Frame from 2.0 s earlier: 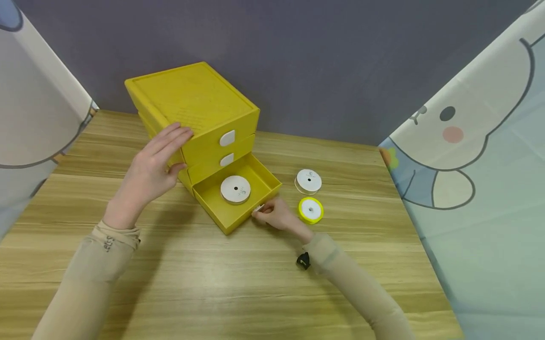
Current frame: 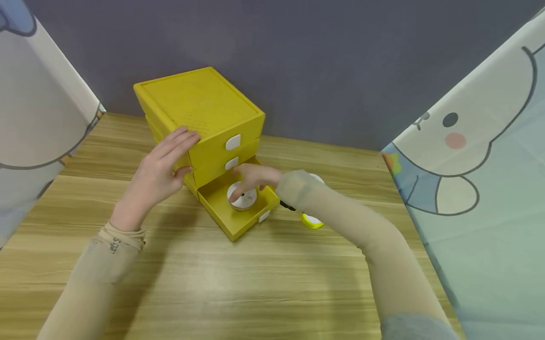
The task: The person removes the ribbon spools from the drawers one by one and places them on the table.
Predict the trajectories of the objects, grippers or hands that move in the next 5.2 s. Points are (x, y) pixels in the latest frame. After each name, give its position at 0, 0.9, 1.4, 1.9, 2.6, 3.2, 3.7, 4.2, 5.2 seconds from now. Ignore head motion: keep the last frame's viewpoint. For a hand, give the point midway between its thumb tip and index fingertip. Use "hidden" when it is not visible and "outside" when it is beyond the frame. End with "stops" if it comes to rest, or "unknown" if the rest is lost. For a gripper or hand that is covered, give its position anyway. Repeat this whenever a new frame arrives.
white spool of cream ribbon: hidden (240, 196) (243, 195) (272, 177) (322, 223) (321, 244) (318, 245) stops

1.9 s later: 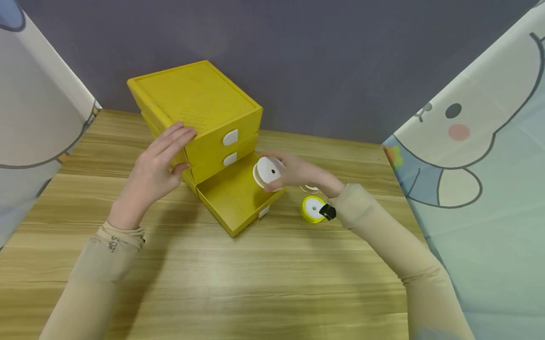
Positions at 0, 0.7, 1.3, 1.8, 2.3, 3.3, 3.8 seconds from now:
white spool of cream ribbon: (270, 173) (322, 219) (321, 239) (318, 241) stops
right hand: (263, 173) (320, 221) (319, 243) (315, 245) (317, 244) (270, 213) (258, 222)

